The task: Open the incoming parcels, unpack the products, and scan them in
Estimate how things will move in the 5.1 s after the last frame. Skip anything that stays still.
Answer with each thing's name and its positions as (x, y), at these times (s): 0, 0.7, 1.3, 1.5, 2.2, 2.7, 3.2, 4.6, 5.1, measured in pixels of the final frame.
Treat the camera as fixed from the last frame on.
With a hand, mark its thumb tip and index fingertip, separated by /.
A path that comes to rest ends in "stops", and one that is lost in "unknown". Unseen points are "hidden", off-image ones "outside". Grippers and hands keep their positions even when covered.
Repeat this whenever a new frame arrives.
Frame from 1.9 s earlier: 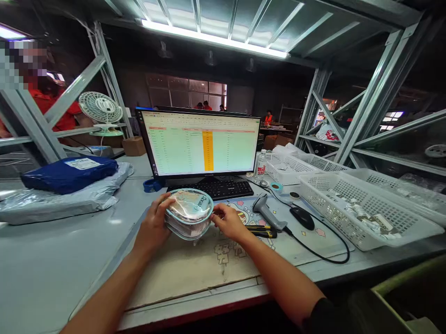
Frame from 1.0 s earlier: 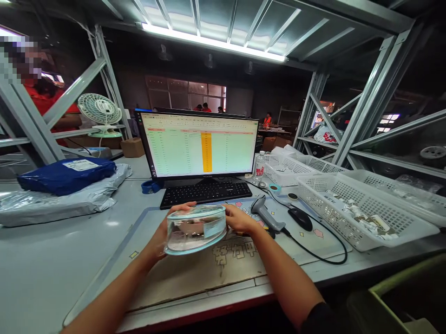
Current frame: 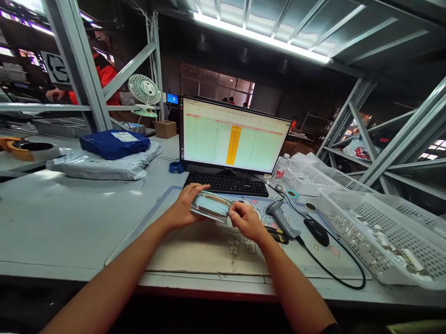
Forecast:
clear oval zip case with light blue trim: (211, 207) (225, 215) (215, 210) (207, 210) (209, 214) (191, 197) (189, 203) (186, 203) (186, 203)
beige bra pads in clear film: (211, 208) (226, 216) (217, 212) (208, 214) (212, 218) (228, 193) (238, 191) (238, 203) (229, 206)
left hand: (212, 215)/(209, 188) (220, 243)/(223, 205) (215, 206)/(216, 198) (206, 194)/(206, 200) (211, 197)/(211, 198) (193, 190)/(183, 188) (191, 214)/(192, 196) (213, 203)/(210, 187) (221, 200)/(218, 191)

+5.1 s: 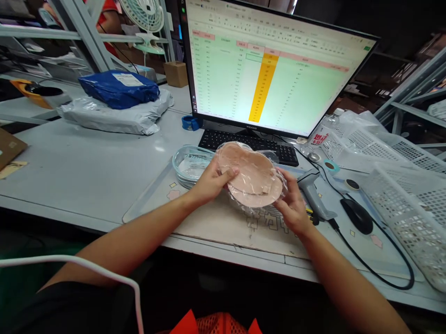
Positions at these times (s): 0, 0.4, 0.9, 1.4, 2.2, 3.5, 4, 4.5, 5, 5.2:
beige bra pads in clear film: (249, 176) (244, 174) (262, 188) (258, 195) (251, 210) (257, 210) (256, 204) (256, 175) (260, 187) (258, 190)
left hand: (240, 168)/(236, 155) (238, 164)/(234, 155) (250, 201)/(259, 185) (252, 187)/(261, 192) (258, 204)/(255, 206) (257, 195)/(262, 198) (252, 194)/(263, 186) (245, 173)/(243, 174) (247, 173)/(242, 187) (249, 181)/(244, 189)
right hand: (270, 198)/(275, 170) (267, 205)/(262, 170) (280, 182)/(278, 177) (283, 187)/(275, 183) (267, 192)/(261, 192) (261, 200)/(254, 199) (264, 197)/(264, 189) (269, 191)/(265, 184) (263, 198)/(264, 195) (259, 199)/(259, 195)

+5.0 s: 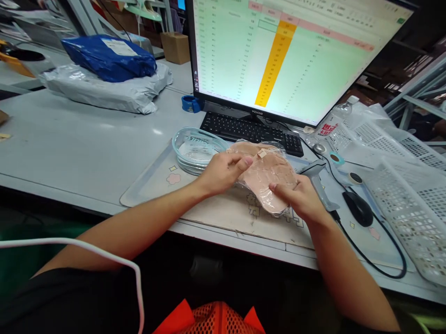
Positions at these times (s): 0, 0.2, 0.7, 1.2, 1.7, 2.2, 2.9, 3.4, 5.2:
clear oval zip case with light blue trim: (198, 151) (198, 151) (198, 151) (198, 151) (201, 152) (221, 179) (246, 188) (248, 187) (213, 195)
beige bra pads in clear film: (266, 173) (262, 176) (266, 176) (270, 178) (275, 172) (278, 189) (268, 191) (251, 189) (213, 191)
left hand: (254, 157)/(247, 173) (255, 166)/(248, 175) (253, 175)/(255, 157) (259, 169)/(253, 157) (199, 164)/(201, 140) (226, 183)/(221, 155) (250, 193)/(237, 162) (229, 203)/(232, 164) (209, 217)/(199, 169)
right hand: (269, 185)/(269, 183) (264, 186)/(263, 182) (269, 179)/(285, 160) (273, 174)/(270, 158) (277, 171)/(273, 163) (277, 182)/(271, 172) (266, 185)/(262, 178) (262, 178)/(265, 172) unknown

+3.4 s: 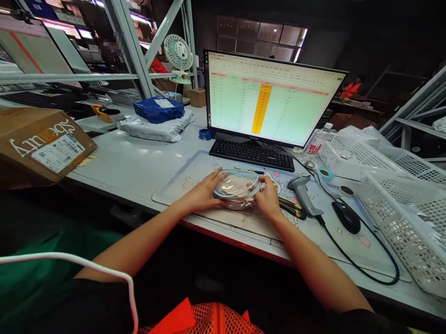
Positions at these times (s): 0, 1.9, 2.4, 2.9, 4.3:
clear oval zip case with light blue trim: (238, 188) (213, 194) (211, 193) (175, 177) (175, 177)
beige bra pads in clear film: (238, 188) (213, 191) (212, 191) (176, 173) (176, 173)
left hand: (226, 204)/(229, 175) (210, 211)/(206, 178) (209, 210)/(206, 177) (232, 193)/(232, 169) (316, 180)/(320, 173)

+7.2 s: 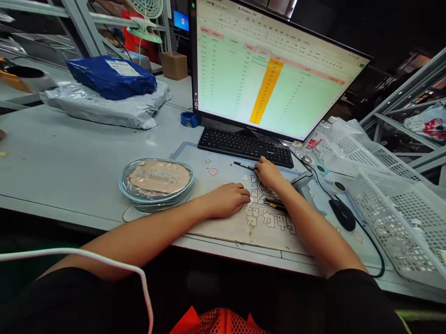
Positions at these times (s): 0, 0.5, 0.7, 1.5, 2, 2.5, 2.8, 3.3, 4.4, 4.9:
black pen: (247, 167) (277, 192) (283, 178) (282, 185) (268, 193) (269, 193) (269, 194) (270, 194) (279, 189) (274, 197)
pair of yellow and black utility knives: (276, 203) (275, 187) (284, 193) (284, 186) stops
left hand: (246, 204)/(251, 206) (247, 208)/(248, 208) (246, 210)/(250, 210) (244, 195)/(245, 196) (238, 206)/(247, 205) (238, 207)/(246, 206) (239, 208)/(247, 206) (239, 207)/(247, 206) (243, 205)/(249, 204) (252, 203)/(248, 203)
right hand: (257, 169)/(255, 170) (279, 196)/(281, 194) (281, 174)/(281, 178) (273, 184)/(273, 185) (256, 199)/(255, 200) (256, 200)/(255, 201) (256, 200)/(256, 201) (257, 201)/(257, 202) (262, 193)/(263, 193) (273, 187)/(260, 197)

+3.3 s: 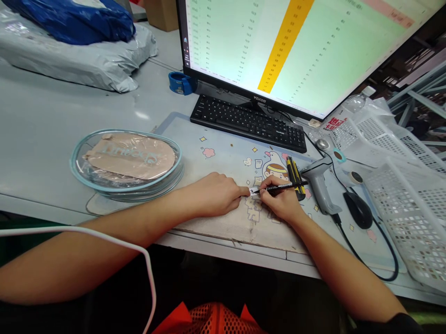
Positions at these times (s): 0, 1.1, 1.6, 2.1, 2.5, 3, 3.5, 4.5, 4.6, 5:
clear oval zip case with light blue trim: (127, 164) (127, 164) (127, 164) (127, 164) (127, 164) (138, 166) (147, 172) (146, 173) (145, 176) (165, 185)
beige bra pads in clear film: (128, 159) (128, 159) (128, 159) (128, 159) (128, 159) (140, 159) (147, 163) (151, 169) (151, 172) (168, 177)
black pen: (282, 186) (295, 182) (289, 193) (282, 197) (307, 183) (287, 204) stops
small white label: (254, 192) (255, 192) hidden hidden hidden (251, 191) (250, 191) (175, 207) (176, 206) (181, 194)
left hand: (239, 198)/(248, 196) (244, 197)/(251, 194) (256, 196)/(250, 194) (260, 198)/(259, 191) (266, 190)/(272, 170) (138, 192)/(128, 142) (137, 189)/(132, 146) (121, 181)/(147, 145) (129, 181)/(146, 143) (161, 188)/(156, 150)
right hand: (262, 192)/(261, 193) (270, 184)/(270, 183) (288, 179)/(267, 189) (275, 180)/(254, 173) (288, 161)/(266, 164) (257, 190)/(251, 186) (254, 191)/(256, 192) (179, 209)/(167, 154) (180, 212)/(163, 169) (187, 194)/(191, 196)

